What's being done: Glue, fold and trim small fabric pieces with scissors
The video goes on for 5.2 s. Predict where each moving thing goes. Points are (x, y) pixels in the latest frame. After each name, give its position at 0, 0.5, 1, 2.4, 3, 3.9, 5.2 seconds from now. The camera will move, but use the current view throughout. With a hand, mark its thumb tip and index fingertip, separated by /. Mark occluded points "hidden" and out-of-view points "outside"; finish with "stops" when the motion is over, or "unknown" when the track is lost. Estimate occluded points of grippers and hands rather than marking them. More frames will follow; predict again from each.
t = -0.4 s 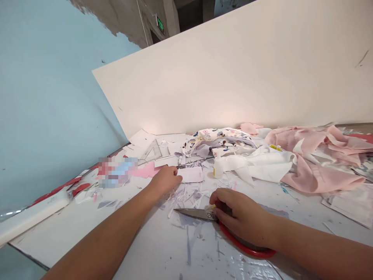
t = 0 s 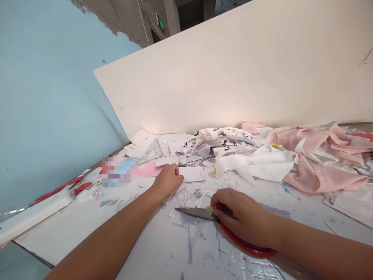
small white fabric piece: hidden (185, 164) (208, 181) (208, 183) (205, 184) (208, 183) (217, 182)
pale pink fabric rectangle: (191, 173) (201, 168) (225, 179) (224, 183) (217, 177) (219, 179) (224, 177)
left hand: (180, 177)/(176, 177) (180, 158)/(170, 162) (205, 176)/(195, 177) (209, 185)/(203, 182) (209, 184)/(200, 185) (211, 188)/(207, 178) (213, 189)/(209, 182)
right hand: (220, 209)/(215, 214) (219, 206)/(214, 202) (219, 183)/(227, 172) (220, 183)/(232, 172) (219, 198)/(216, 197) (223, 199)/(217, 202) (220, 185)/(228, 174)

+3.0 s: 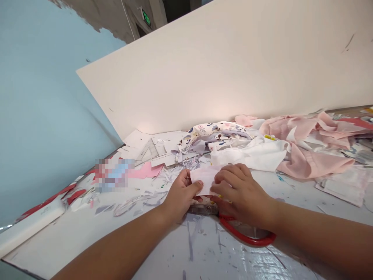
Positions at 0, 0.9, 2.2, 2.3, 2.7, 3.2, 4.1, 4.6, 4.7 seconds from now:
small white fabric piece: (202, 180) (205, 180) (214, 178) (214, 178) (213, 178) (210, 182) (201, 176) (197, 173) (198, 175)
pale pink fabric rectangle: (211, 173) (214, 175) (220, 172) (219, 173) (219, 173) (217, 180) (210, 178) (216, 184) (216, 184)
translucent glue bottle: (215, 159) (215, 159) (215, 159) (215, 159) (215, 159) (215, 159) (237, 153) (220, 165) (223, 167)
left hand: (205, 181)/(197, 182) (207, 185)/(203, 175) (209, 184)/(206, 178) (207, 183)/(205, 179) (207, 182)/(204, 177) (204, 183)/(200, 178) (193, 174)/(190, 176) (197, 177)/(194, 172) (198, 179)/(197, 173)
right hand: (216, 194)/(213, 193) (220, 194)/(214, 197) (217, 180)/(223, 168) (217, 180)/(223, 169) (216, 182)/(222, 170) (226, 162)/(224, 152) (231, 157)/(232, 155) (217, 171)/(219, 158) (218, 172)/(225, 159)

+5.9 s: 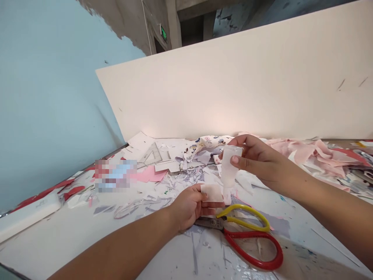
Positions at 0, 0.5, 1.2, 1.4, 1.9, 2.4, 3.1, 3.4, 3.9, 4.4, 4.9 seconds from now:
small white fabric piece: (212, 194) (211, 194) (211, 189) (207, 183) stops
translucent glue bottle: (230, 166) (213, 156) (208, 166) (203, 159) (196, 161) (197, 161) (198, 161) (198, 162) (197, 162) (197, 162) (196, 166)
left hand: (211, 198)/(213, 189) (209, 198)/(213, 190) (203, 195)/(212, 183) (197, 181)/(211, 180) (189, 173)/(210, 178) (188, 171)/(211, 178) stops
right hand: (231, 156)/(231, 148) (217, 154)/(208, 143) (213, 164)/(201, 156) (207, 159)/(197, 152) (203, 159)/(193, 154) (203, 157)/(193, 154) (203, 158)/(193, 153) (203, 158)/(194, 154) (203, 158)/(194, 155) (202, 158)/(194, 154) (203, 161)/(193, 158)

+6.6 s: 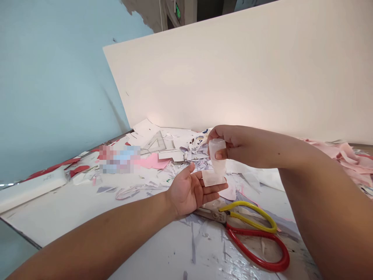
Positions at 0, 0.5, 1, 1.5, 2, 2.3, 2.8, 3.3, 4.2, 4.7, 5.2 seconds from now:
small white fabric piece: (214, 178) (213, 179) (214, 180) (215, 181) (215, 182) (216, 182) (216, 184) (215, 183) (220, 181) stops
translucent glue bottle: (218, 155) (220, 154) (221, 153) (222, 152) (223, 150) (223, 149) (224, 150) (221, 141) (207, 160) stops
left hand: (195, 163)/(219, 173) (196, 164)/(218, 173) (197, 165)/(219, 175) (197, 165)/(222, 177) (198, 165)/(223, 178) (199, 166)/(223, 179) (199, 166)/(225, 180) (199, 165)/(223, 179) (201, 161)/(223, 169) (201, 161)/(225, 170) (200, 160)/(225, 171)
right hand: (224, 154)/(215, 152) (224, 151)/(216, 150) (223, 150)/(216, 149) (224, 149)/(219, 148) (225, 148)/(219, 147) (224, 147)/(220, 146) (224, 147)/(220, 146) (217, 143)/(218, 135) (212, 162)/(205, 156) (217, 158)/(211, 159) (218, 158)/(212, 158)

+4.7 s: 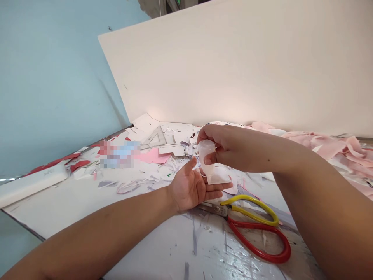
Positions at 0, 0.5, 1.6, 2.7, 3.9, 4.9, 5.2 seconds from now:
translucent glue bottle: (207, 156) (207, 156) (208, 155) (207, 154) (210, 149) (209, 146) (228, 108)
left hand: (199, 156)/(224, 166) (198, 156)/(224, 166) (198, 158)/(225, 170) (198, 159)/(224, 172) (212, 180)/(223, 175) (213, 183)/(225, 177) (214, 183)/(226, 178)
right hand: (215, 154)/(209, 154) (216, 153)/(211, 154) (216, 151)/(211, 151) (215, 150)/(210, 149) (213, 146)/(211, 142) (207, 151)/(209, 139) (230, 100)/(238, 98)

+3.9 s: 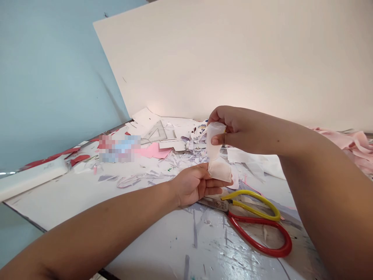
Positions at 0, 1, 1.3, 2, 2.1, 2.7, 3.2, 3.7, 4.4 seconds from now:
small white fabric piece: (220, 172) (221, 173) (221, 173) (219, 169) (215, 165) (202, 156) stops
pale pink fabric rectangle: (234, 183) (234, 183) (234, 183) (234, 183) (234, 183) (234, 183) (234, 183) (234, 183) (223, 179)
translucent glue bottle: (214, 139) (214, 136) (236, 92) (266, 124) (272, 146) (275, 168) (276, 169) (276, 169) hidden
left hand: (215, 174)/(226, 169) (215, 177)/(228, 170) (216, 176)/(230, 172) (213, 177)/(219, 168) (210, 174)/(213, 164) (200, 165)/(202, 155) stops
right hand: (217, 138)/(214, 133) (210, 143)/(212, 130) (237, 86)/(246, 84) (245, 142)/(247, 143) (251, 161)/(256, 167) (261, 177)/(268, 177) (267, 176)/(273, 155) (302, 176)/(300, 153) (216, 162)/(219, 165)

